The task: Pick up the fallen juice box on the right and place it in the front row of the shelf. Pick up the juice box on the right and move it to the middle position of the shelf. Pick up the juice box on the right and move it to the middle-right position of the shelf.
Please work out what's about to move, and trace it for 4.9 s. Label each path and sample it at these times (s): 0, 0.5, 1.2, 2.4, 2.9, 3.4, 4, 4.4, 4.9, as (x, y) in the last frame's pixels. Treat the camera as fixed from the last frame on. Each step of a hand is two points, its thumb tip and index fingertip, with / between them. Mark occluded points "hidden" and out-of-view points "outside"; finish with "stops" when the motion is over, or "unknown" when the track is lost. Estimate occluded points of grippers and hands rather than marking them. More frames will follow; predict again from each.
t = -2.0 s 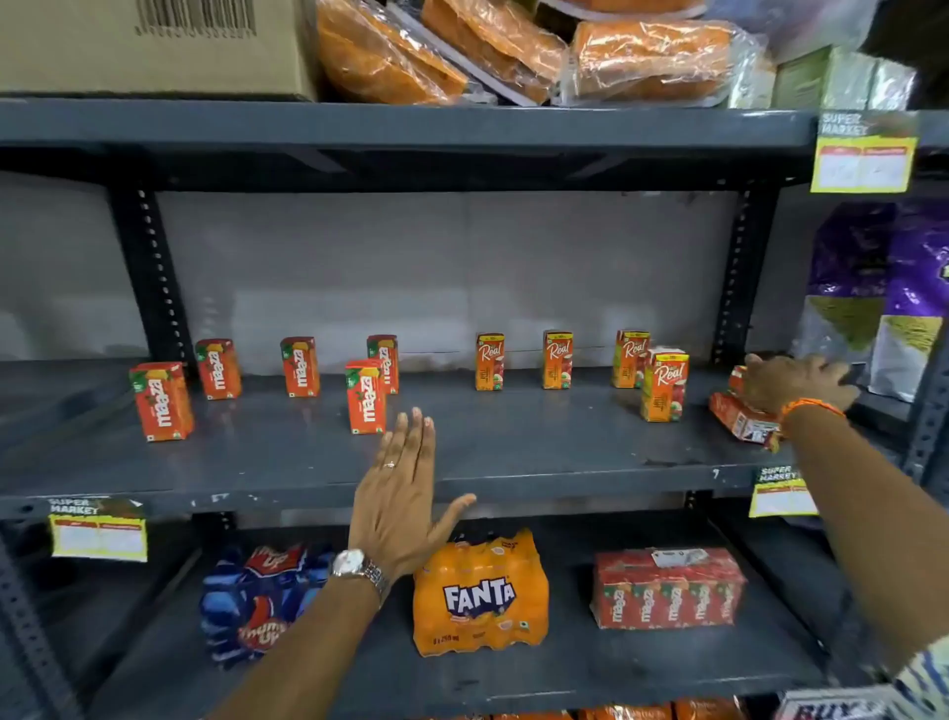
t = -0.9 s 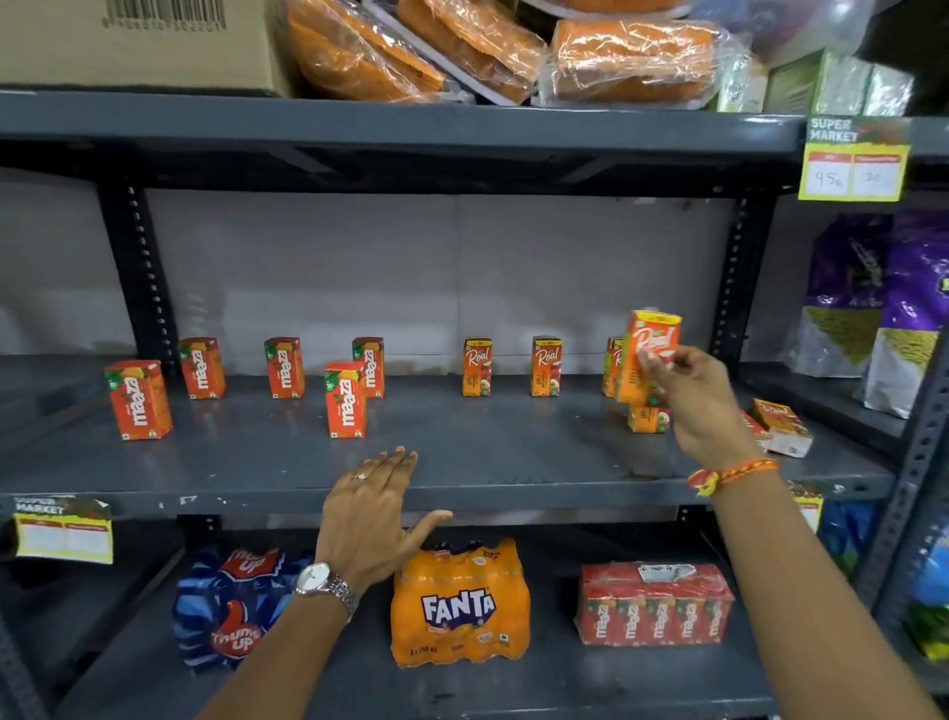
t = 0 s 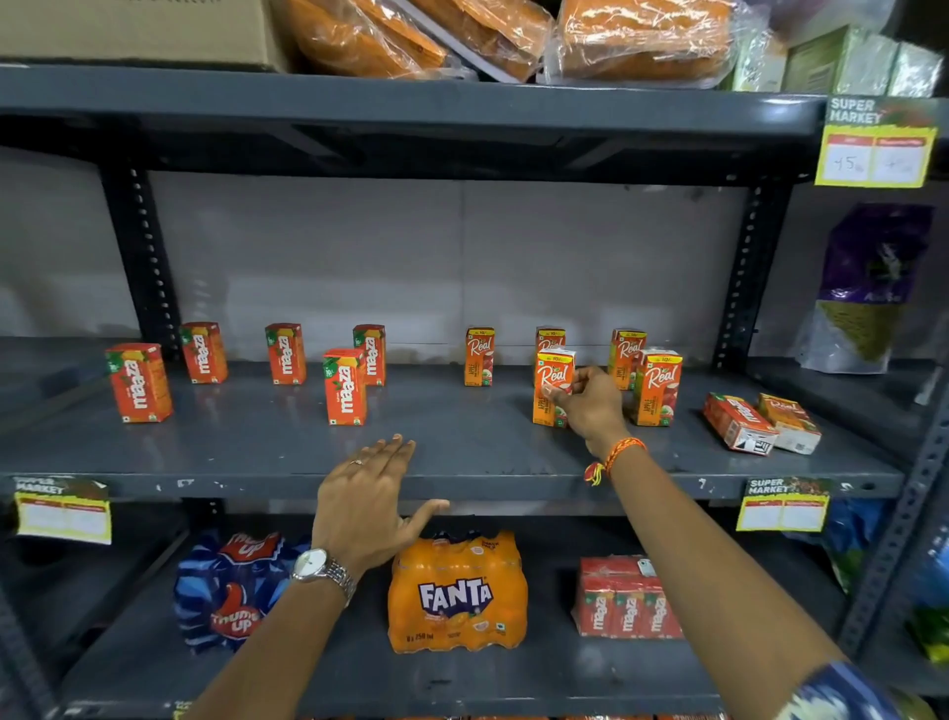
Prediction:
red Maaza juice box: (738, 423) (738, 423) (726, 423) (342, 352) (230, 378) (239, 385) (249, 387) stops
orange Real juice box: (790, 423) (790, 423) (790, 423) (790, 423) (790, 423) (790, 423) (790, 423) (790, 423) (767, 415)
left hand: (441, 498)/(402, 451) (443, 499)/(402, 449) (443, 499)/(401, 450) (189, 486)/(171, 456) (179, 491)/(176, 460) (181, 495)/(179, 460) (309, 494)/(293, 447) (380, 493)/(361, 449) (378, 494)/(365, 456)
right hand: (547, 387)/(564, 379) (711, 376)/(737, 380) (701, 412)/(741, 419) (354, 368)/(380, 341) (229, 391)/(263, 363) (235, 401)/(269, 370) (522, 334)/(531, 313) (798, 388)/(820, 415) (750, 406)/(777, 417)

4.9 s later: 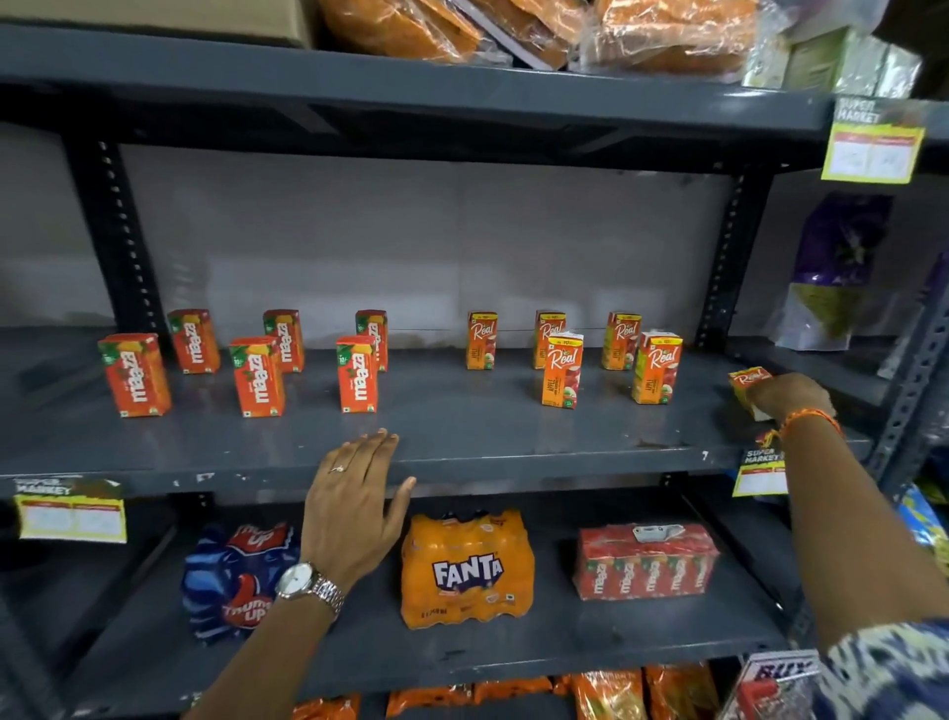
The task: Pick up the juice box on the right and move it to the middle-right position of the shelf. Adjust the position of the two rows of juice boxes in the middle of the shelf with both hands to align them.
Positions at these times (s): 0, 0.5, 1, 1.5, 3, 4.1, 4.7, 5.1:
orange Real juice box: (755, 390) (773, 349) (534, 340) (478, 373) (490, 371) stops
left hand: (406, 479)/(387, 443) (407, 482)/(387, 443) (408, 485)/(388, 444) (409, 483)/(390, 442) (507, 402)/(486, 385) (514, 410)/(462, 371) (510, 408)/(486, 391) (300, 403)/(288, 387)
right hand: (748, 384)/(769, 393) (757, 361)/(756, 359) (522, 364)/(533, 358) (474, 396)/(491, 378) (574, 390)/(582, 374) (639, 372)/(681, 361) (629, 382)/(658, 378) (565, 359)/(613, 333)

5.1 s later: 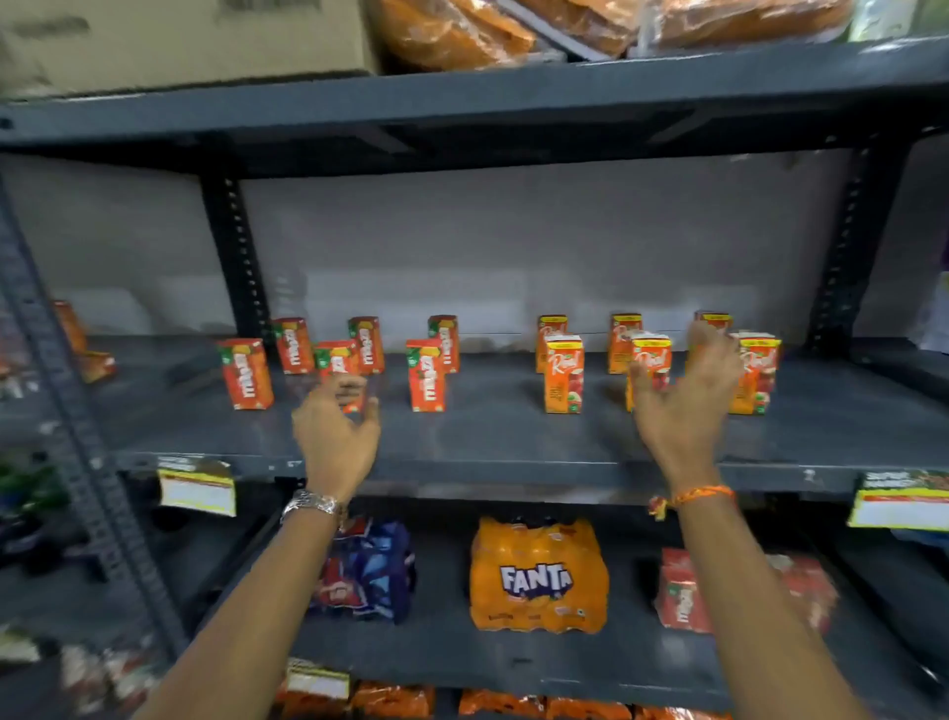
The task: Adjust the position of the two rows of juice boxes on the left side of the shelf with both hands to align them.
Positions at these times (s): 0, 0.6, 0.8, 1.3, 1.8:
left hand: (373, 401)/(364, 386) (342, 409)/(337, 384) (340, 406)/(337, 384) (340, 403)/(337, 380) (336, 406)/(331, 375)
right hand: (635, 362)/(691, 333) (407, 406)/(434, 374) (406, 406)/(436, 374) (411, 406)/(437, 375) (411, 405)/(444, 373)

